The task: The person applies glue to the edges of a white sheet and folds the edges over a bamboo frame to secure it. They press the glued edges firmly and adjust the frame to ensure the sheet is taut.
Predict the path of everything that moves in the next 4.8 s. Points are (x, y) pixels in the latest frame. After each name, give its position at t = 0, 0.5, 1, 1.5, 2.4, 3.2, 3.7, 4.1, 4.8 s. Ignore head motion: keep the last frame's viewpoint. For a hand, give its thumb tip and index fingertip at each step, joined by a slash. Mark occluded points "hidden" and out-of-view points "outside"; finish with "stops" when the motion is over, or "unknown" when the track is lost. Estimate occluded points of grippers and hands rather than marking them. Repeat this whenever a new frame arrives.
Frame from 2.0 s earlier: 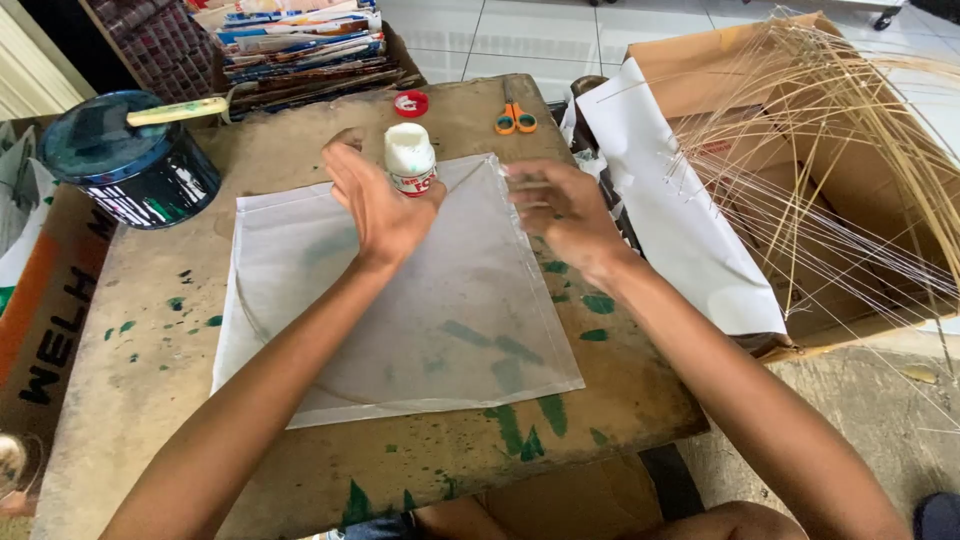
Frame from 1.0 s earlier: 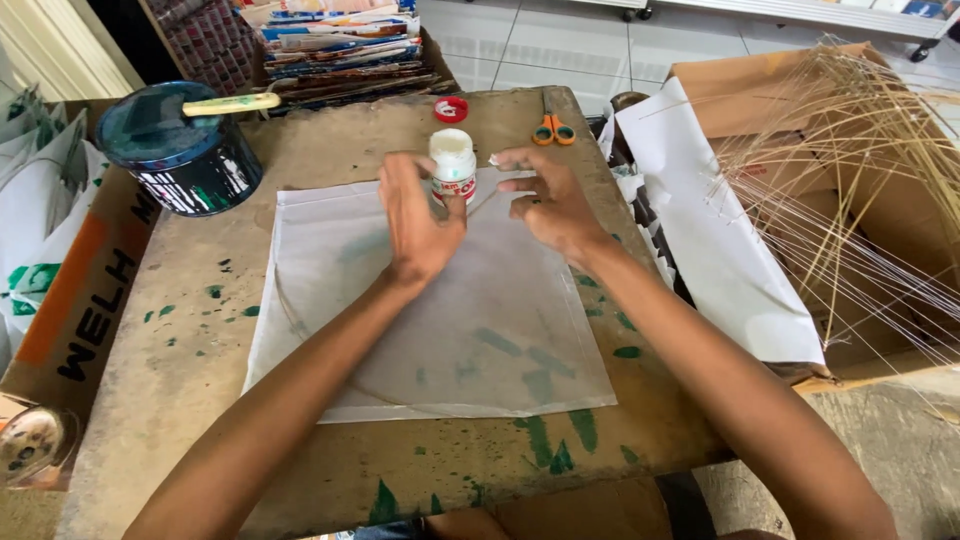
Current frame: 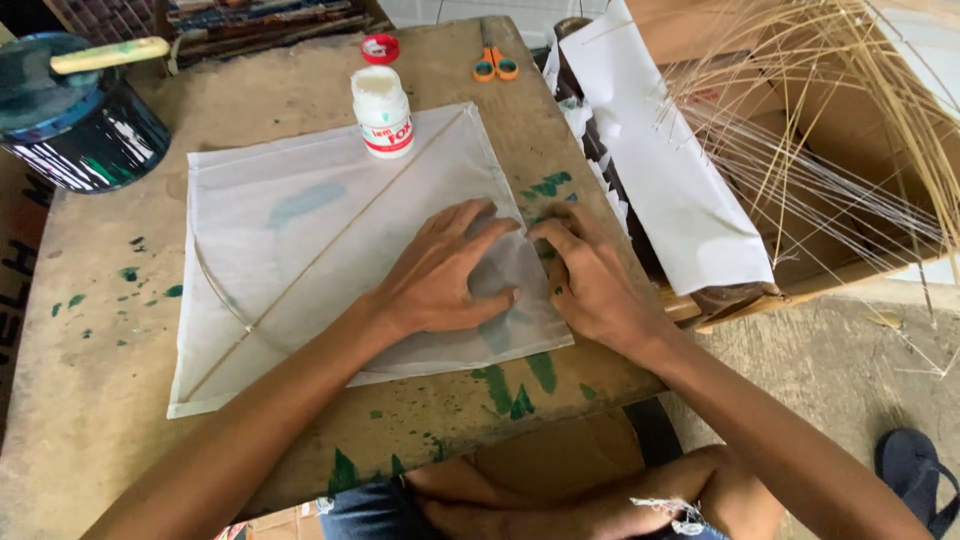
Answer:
left hand: (516, 292)/(518, 227) (515, 293)/(518, 233) (517, 294)/(512, 232) (517, 295)/(510, 238) (520, 296)/(511, 238) (512, 296)/(511, 237) (470, 217)/(444, 193) (413, 142)/(345, 87) (403, 147)/(372, 99)
right hand: (562, 263)/(520, 231) (560, 260)/(520, 236) (558, 267)/(520, 239) (558, 269)/(523, 244) (570, 322)/(535, 278) (601, 328)/(561, 332) (568, 229)/(534, 204) (396, 133)/(394, 70) (375, 148)/(390, 127)

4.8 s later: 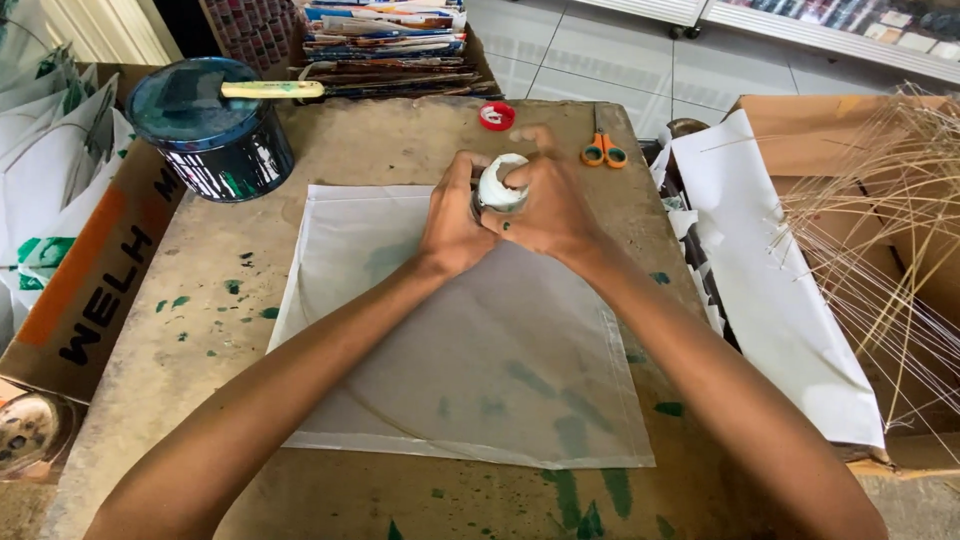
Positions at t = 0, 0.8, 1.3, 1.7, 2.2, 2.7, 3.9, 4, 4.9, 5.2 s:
left hand: (508, 218)/(491, 169) (508, 218)/(496, 170) (514, 220)/(496, 170) (521, 217)/(497, 166) (510, 206)/(470, 147) (599, 412)/(613, 399) (604, 422)/(617, 400) stops
right hand: (483, 214)/(502, 197) (479, 215)/(507, 211) (491, 219)/(506, 180) (515, 218)/(532, 169) (593, 270)/(581, 233) (690, 466)/(647, 417) (695, 474)/(637, 452) (693, 478)/(639, 457) (716, 512)/(642, 470) (717, 496)/(657, 460)

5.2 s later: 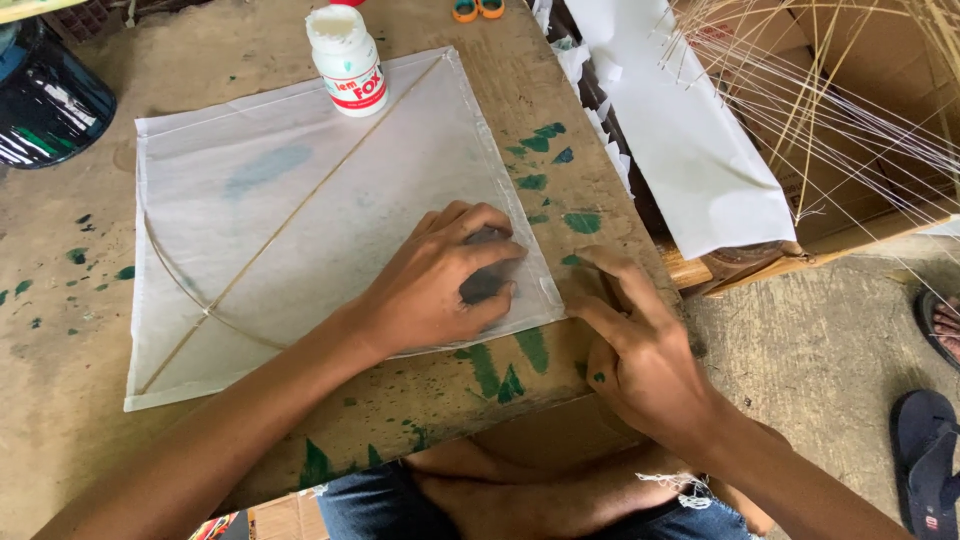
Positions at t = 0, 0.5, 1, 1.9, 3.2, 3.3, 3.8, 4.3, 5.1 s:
white glue jar with red label: (348, 62) (348, 62) (348, 62) (348, 62) (348, 62) (348, 62) (355, 54) outside outside
white kite sheet with bamboo frame: (326, 219) (326, 217) (327, 223) (324, 224) (347, 232) stops
left hand: (512, 287)/(522, 263) (513, 286)/(519, 262) (514, 288)/(522, 258) (513, 288)/(522, 259) (396, 154)/(394, 141) (347, 117)/(323, 90) (366, 96)/(334, 40) outside (289, 82)/(300, 76)
right hand: (630, 327)/(565, 309) (632, 335)/(545, 301) (618, 325)/(554, 303) (616, 309)/(554, 272) (489, 175)/(483, 105) (443, 133)/(444, 56) (381, 94)/(387, 3) outside (359, 81)/(322, 11)

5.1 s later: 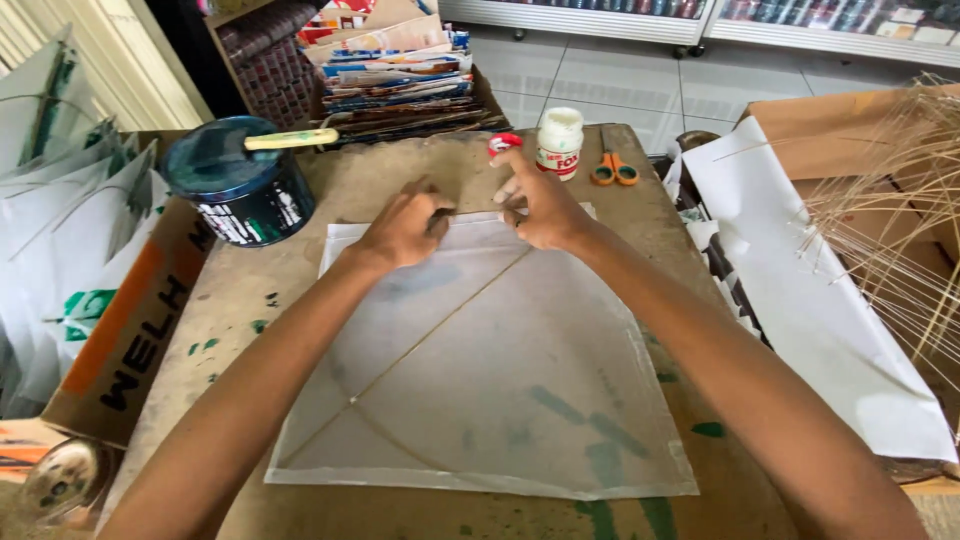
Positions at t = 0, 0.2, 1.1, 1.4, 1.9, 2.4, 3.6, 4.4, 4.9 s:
white kite sheet with bamboo frame: (474, 348) (472, 347) (472, 347) (471, 345) (464, 341) (467, 337) (465, 341) (468, 336) (474, 326)
left hand: (451, 215)/(458, 210) (456, 221)/(459, 213) (457, 219)/(459, 212) (461, 210)/(461, 208) (458, 199)/(459, 200) (467, 191)/(461, 201) (459, 202)/(457, 206) (477, 189)/(474, 199) (500, 165)/(498, 176)
right hand: (505, 220)/(491, 168) (488, 220)/(477, 172) (487, 220)/(471, 180) (503, 214)/(481, 177) (525, 205)/(506, 168) (527, 197)/(508, 157) (580, 195)/(559, 164) (585, 179)/(571, 142) (595, 161)/(586, 125)

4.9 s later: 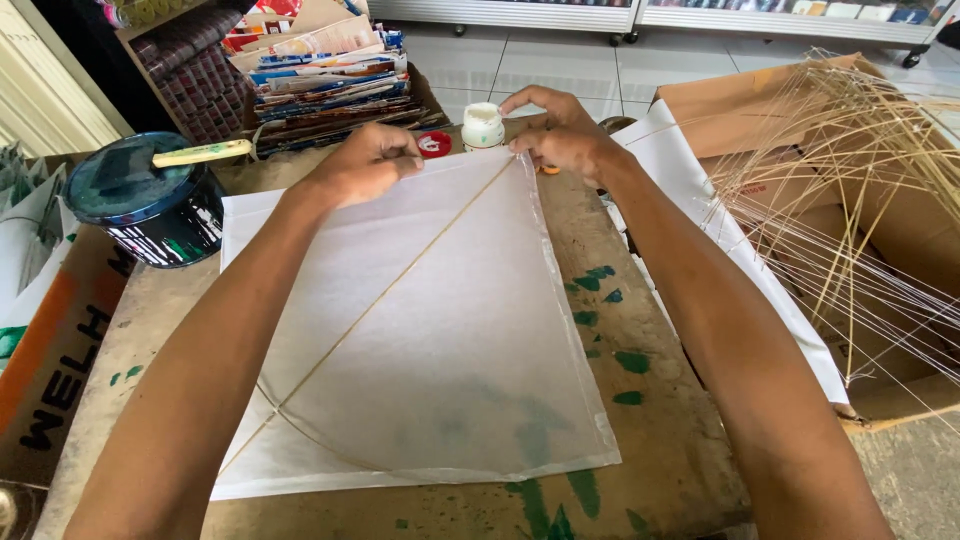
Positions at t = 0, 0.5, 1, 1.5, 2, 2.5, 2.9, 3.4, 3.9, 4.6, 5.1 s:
white kite sheet with bamboo frame: (398, 322) (379, 310) (366, 318) (370, 341) (365, 366) (392, 387) (419, 395) (416, 394) (421, 401) (419, 407) (391, 418)
left hand: (420, 162)/(420, 174) (394, 134)/(395, 150) (372, 139)/(372, 156) (358, 197)/(369, 196) (344, 222)/(348, 209) (316, 240)/(322, 252) (306, 276)/(303, 282) (345, 223)/(343, 206) (319, 256)/(315, 224) (296, 268)/(294, 229) (241, 295)/(244, 260)
right hand: (512, 152)/(500, 118) (489, 119)/(494, 79) (459, 160)/(477, 111) (464, 186)/(492, 139) (439, 230)/(458, 186) (417, 223)/(427, 148) (390, 231)/(383, 158) (381, 237)/(367, 162) (401, 262)/(361, 188) (347, 240)/(331, 196) (304, 274)/(281, 228)

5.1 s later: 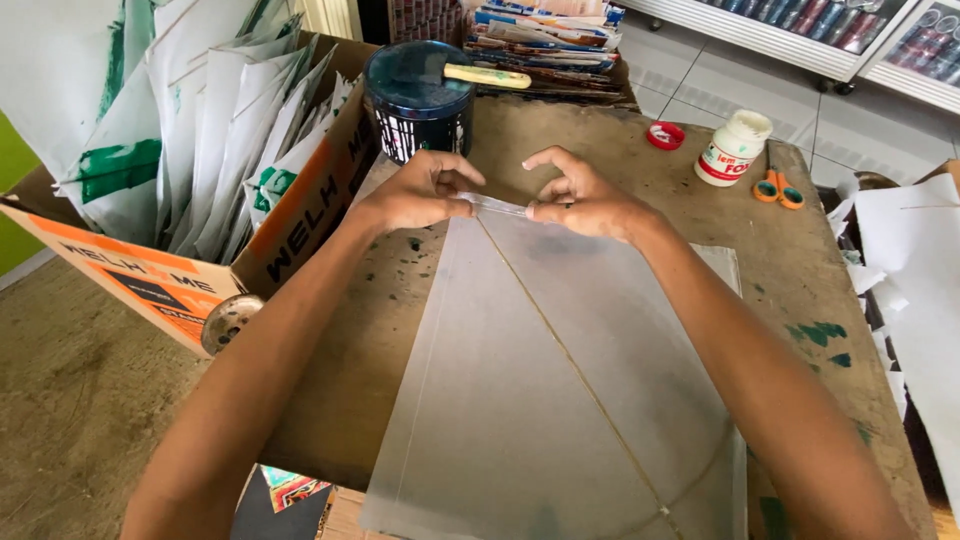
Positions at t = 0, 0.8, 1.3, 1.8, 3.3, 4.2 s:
white kite sheet with bamboo frame: (562, 378) (550, 359) stops
left hand: (476, 215)/(485, 185) (436, 210)/(449, 184) (435, 213)/(448, 184) (411, 199)/(435, 187) (427, 212)/(443, 203) (423, 204)/(434, 201)
right hand: (533, 217)/(525, 167) (508, 228)/(479, 160) (490, 221)/(473, 160) (485, 218)/(466, 163) (466, 214)/(450, 176) (474, 214)/(450, 179)

